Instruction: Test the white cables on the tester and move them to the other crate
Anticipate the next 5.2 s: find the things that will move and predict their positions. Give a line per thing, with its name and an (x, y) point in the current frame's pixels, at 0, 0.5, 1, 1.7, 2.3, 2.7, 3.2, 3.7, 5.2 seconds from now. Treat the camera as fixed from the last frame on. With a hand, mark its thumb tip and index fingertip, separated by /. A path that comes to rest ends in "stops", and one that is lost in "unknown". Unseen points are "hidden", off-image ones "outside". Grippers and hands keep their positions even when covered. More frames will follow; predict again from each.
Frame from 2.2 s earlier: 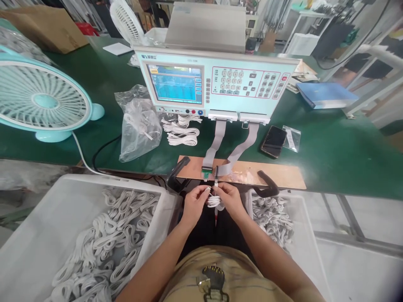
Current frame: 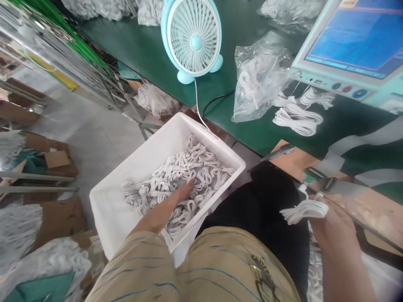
coiled white cable: hidden (188, 177) (282, 203) (327, 233) (336, 244) (302, 225) (305, 209) (312, 211) (314, 211)
coiled white cable: hidden (181, 159) (275, 207) (290, 232) (293, 247) (281, 221) (279, 212) (275, 201) (293, 220)
left hand: (189, 196)/(196, 187) (194, 161)/(190, 155) (318, 191)/(305, 193) (310, 240)/(306, 241) (307, 258)/(308, 261) (313, 216)/(305, 212) (306, 198)/(296, 196) (308, 195)/(302, 197) (323, 192)/(311, 196)
right hand: (317, 198)/(318, 199) (323, 200)/(315, 199) (330, 202)/(316, 201) (371, 288)/(379, 301) (353, 249)/(340, 253) (316, 226)/(307, 230) (324, 205)/(312, 205) (328, 202)/(318, 203) (330, 201)/(316, 202)

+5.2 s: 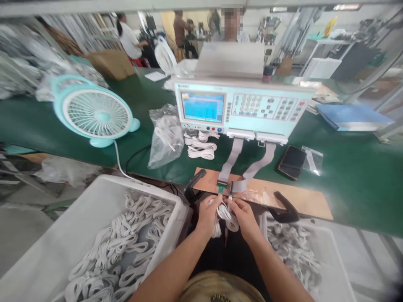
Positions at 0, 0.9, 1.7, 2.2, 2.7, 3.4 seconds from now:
coiled white cable: (215, 229) (214, 228) (231, 235) (234, 251) (228, 217) (228, 211)
left hand: (222, 196)/(223, 201) (223, 197)/(223, 203) (229, 203)/(232, 213) (236, 239)/(232, 240) (224, 207)/(224, 208) (222, 202)/(221, 211)
right hand: (228, 200)/(226, 204) (228, 200)/(225, 204) (240, 258)/(235, 240) (238, 236)/(235, 238) (229, 203)/(228, 209) (229, 198)/(227, 202)

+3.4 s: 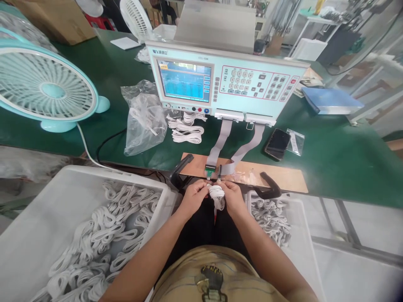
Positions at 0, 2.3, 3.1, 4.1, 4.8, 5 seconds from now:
coiled white cable: (217, 195) (215, 195) (231, 214) hidden hidden hidden
coiled white cable: hidden hidden (208, 223) (217, 210) (216, 204) (215, 202)
coiled white cable: hidden hidden (200, 232) (193, 233) (199, 224) (201, 222)
right hand: (218, 182)/(215, 185) (216, 184)/(215, 184) (231, 200)/(235, 209) (225, 205)/(223, 207) (221, 189)/(219, 191) (220, 187)/(218, 189)

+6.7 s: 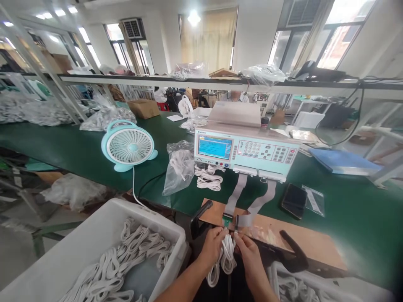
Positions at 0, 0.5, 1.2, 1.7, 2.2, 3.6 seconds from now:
coiled white cable: (213, 272) (216, 277) (252, 271) (250, 277) (235, 292) (234, 249)
left hand: (229, 229)/(226, 240) (231, 233)/(228, 244) (249, 254)/(248, 251) (244, 296)/(247, 292) (237, 264)/(234, 265) (225, 235)/(224, 246)
right hand: (234, 235)/(231, 237) (234, 236)/(235, 246) (251, 287)/(244, 278) (248, 275)/(242, 276) (245, 288)/(239, 284) (236, 234)/(235, 237)

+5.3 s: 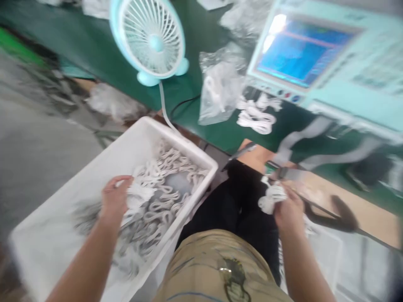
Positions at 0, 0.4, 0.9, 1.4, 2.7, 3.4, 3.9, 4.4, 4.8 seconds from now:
coiled white cable: (140, 196) (255, 205) (261, 229) (283, 246) (269, 200) stops
coiled white cable: (132, 208) (244, 205) (252, 230) (257, 245) (249, 213) (249, 208) (253, 210) (255, 213) (259, 214)
left hand: (135, 180)/(135, 176) (273, 179)/(269, 184) (274, 199)/(268, 208) (286, 216)/(281, 226) (270, 192)/(266, 189) (270, 183)/(267, 189) (271, 184)/(269, 190) (271, 183)/(267, 190) (272, 184)/(270, 189)
right hand: (277, 185)/(275, 185) (284, 187)/(277, 188) (309, 245)/(312, 248) (298, 242)/(289, 239) (281, 189)/(272, 191) (283, 185)/(275, 188) stops

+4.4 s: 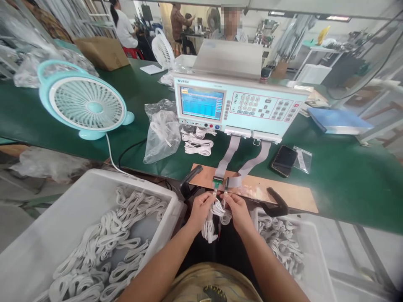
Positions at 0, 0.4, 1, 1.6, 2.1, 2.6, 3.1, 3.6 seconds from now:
coiled white cable: (209, 228) (213, 227) (211, 221) (213, 236) (230, 242) (230, 245) (217, 231) (228, 218)
left hand: (216, 195)/(216, 202) (217, 195)/(220, 200) (220, 191)/(217, 200) (222, 199)/(221, 206) (239, 207)/(238, 218) (233, 230)/(233, 222) (219, 206)/(216, 213) (223, 203)/(222, 204)
right hand: (225, 194)/(221, 198) (226, 194)/(222, 198) (225, 195)/(221, 198) (227, 199)/(225, 207) (243, 260)/(234, 247) (230, 228)/(231, 231) (226, 231)/(218, 224) (231, 203)/(228, 208)

